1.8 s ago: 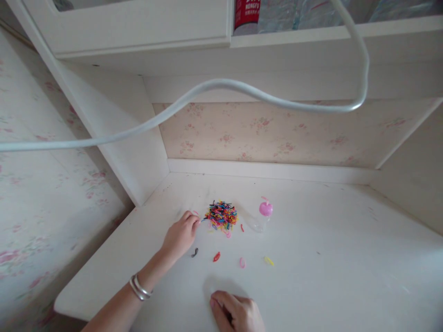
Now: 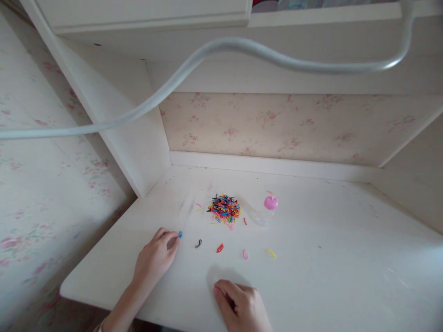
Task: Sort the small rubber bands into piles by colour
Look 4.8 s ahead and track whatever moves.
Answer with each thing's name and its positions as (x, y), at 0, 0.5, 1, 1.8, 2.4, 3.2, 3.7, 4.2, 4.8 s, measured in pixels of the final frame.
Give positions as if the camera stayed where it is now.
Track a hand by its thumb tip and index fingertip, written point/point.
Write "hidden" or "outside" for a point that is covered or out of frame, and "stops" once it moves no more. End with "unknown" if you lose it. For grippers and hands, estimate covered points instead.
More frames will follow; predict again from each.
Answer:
black rubber band: hidden hidden hidden (239, 216) (245, 221) (247, 218) (247, 218) hidden hidden
blue rubber band: hidden hidden hidden hidden hidden (215, 207) (173, 231) (177, 234) (175, 237)
left hand: (176, 238)/(177, 237) (177, 254)/(178, 251) (178, 260)/(180, 258) (184, 256)/(186, 255) (213, 217)/(217, 220) (213, 209)/(217, 210) (171, 236)/(172, 234) (174, 240)/(177, 237) (172, 251)/(174, 247)
right hand: (217, 288)/(214, 297) (221, 271)/(218, 281) (234, 221)/(234, 221) (242, 215)/(239, 222) (249, 226)/(243, 223) (254, 249)/(248, 245) (254, 248)/(250, 246) (251, 229)/(247, 218) (249, 224)/(247, 225)

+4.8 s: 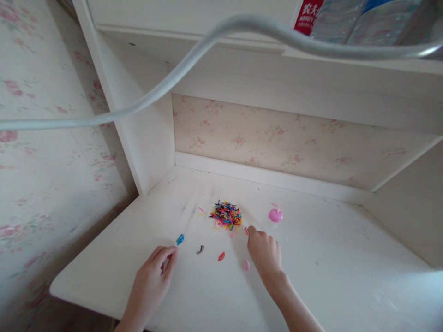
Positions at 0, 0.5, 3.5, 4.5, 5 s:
left hand: (176, 254)/(177, 250) (174, 259)/(177, 256) (236, 266)/(239, 269) (202, 278)/(207, 272) (199, 282)/(206, 275)
right hand: (252, 234)/(249, 235) (207, 245)/(202, 253) (260, 291)/(251, 285) (236, 240)/(236, 240) (236, 234)/(237, 241)

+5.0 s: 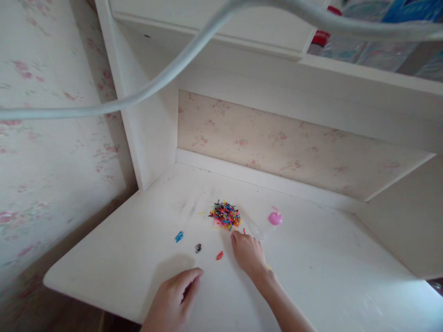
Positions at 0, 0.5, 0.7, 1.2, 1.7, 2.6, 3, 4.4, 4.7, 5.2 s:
pink rubber band: (232, 234) (244, 259) (246, 261) (245, 263) (248, 264) (249, 264) (249, 264) hidden hidden hidden
pink rubber band: hidden hidden hidden hidden hidden (218, 221) (216, 221) (248, 264) (247, 265) hidden
left hand: (199, 280)/(206, 274) (201, 281)/(206, 274) (201, 282)/(207, 274) (206, 286)/(212, 278) (213, 248)/(215, 252) (214, 222)/(215, 223) (213, 221)/(212, 224) (241, 263)/(241, 269) (233, 273)/(236, 275) (222, 282)/(220, 299)
right hand: (236, 235)/(236, 242) (252, 257)/(249, 265) (254, 258)/(252, 269) (259, 262)/(252, 260) (256, 269)/(249, 264) (257, 287)/(247, 288) (258, 286)/(246, 288) (260, 287)/(245, 288) (258, 272)/(248, 274) (250, 238)/(247, 237)

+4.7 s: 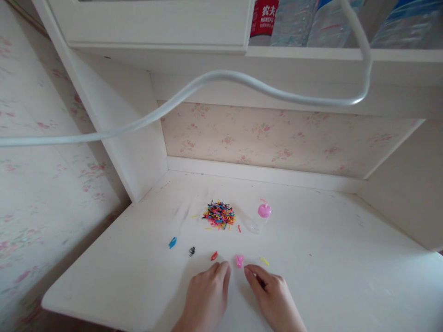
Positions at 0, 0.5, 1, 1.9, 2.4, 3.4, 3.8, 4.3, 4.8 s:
red rubber band: (239, 228) (239, 228) (238, 228) (216, 256) stops
left hand: (224, 272)/(229, 274) (210, 282)/(211, 299) (208, 284)/(211, 301) (210, 284)/(212, 300) (208, 278)/(213, 286) (206, 269)/(216, 252) (205, 243)/(207, 243) (207, 217)/(208, 217) (203, 209)/(203, 212)
right hand: (248, 268)/(241, 271) (242, 235)/(241, 234) (241, 230)/(242, 236) (222, 261)/(221, 267) (226, 271)/(223, 276) (222, 272)/(218, 258) (224, 286)/(218, 281) (224, 284)/(219, 283) (223, 285)/(218, 287)

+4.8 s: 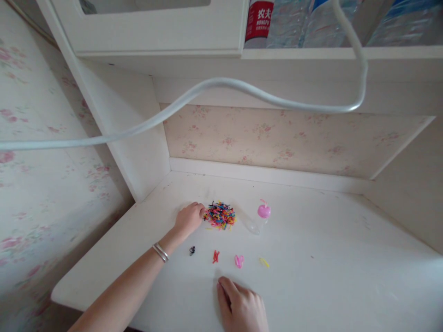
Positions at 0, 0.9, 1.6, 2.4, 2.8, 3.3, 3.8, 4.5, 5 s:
red rubber band: (206, 211) (204, 206) (201, 208) (215, 255) (212, 257) (213, 257) (214, 257) hidden hidden
left hand: (204, 209)/(204, 212) (201, 204)/(201, 209) (199, 208)/(200, 210) (213, 254)/(215, 260) (209, 263)/(213, 264) (202, 265)/(214, 256) (200, 270)/(209, 263) (196, 271)/(203, 267) (196, 277)/(203, 276)
right hand: (222, 284)/(218, 287) (221, 285)/(219, 290) (223, 285)/(219, 292) (223, 287)/(220, 297) (223, 288)/(219, 297) (221, 286)/(218, 293) (222, 286)/(218, 291) (213, 262)/(210, 260) (200, 213)/(199, 213)

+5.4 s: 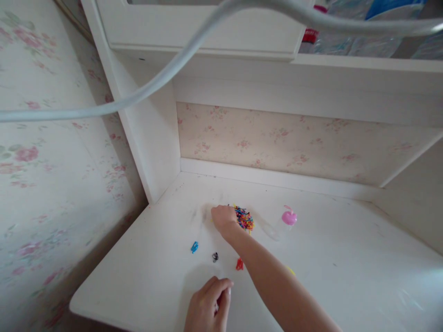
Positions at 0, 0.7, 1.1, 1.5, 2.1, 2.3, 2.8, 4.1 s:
pink rubber band: hidden hidden (270, 269) (265, 261) (263, 259) (263, 259) (263, 263) hidden
pink rubber band: hidden hidden hidden hidden hidden hidden (231, 222) (266, 267)
left hand: (228, 288)/(234, 287) (230, 288)/(236, 288) (232, 293)/(239, 290) (233, 294)/(240, 291) (232, 240)/(237, 236) (232, 228)/(233, 227) (233, 225)/(232, 227) (259, 270)/(263, 274)

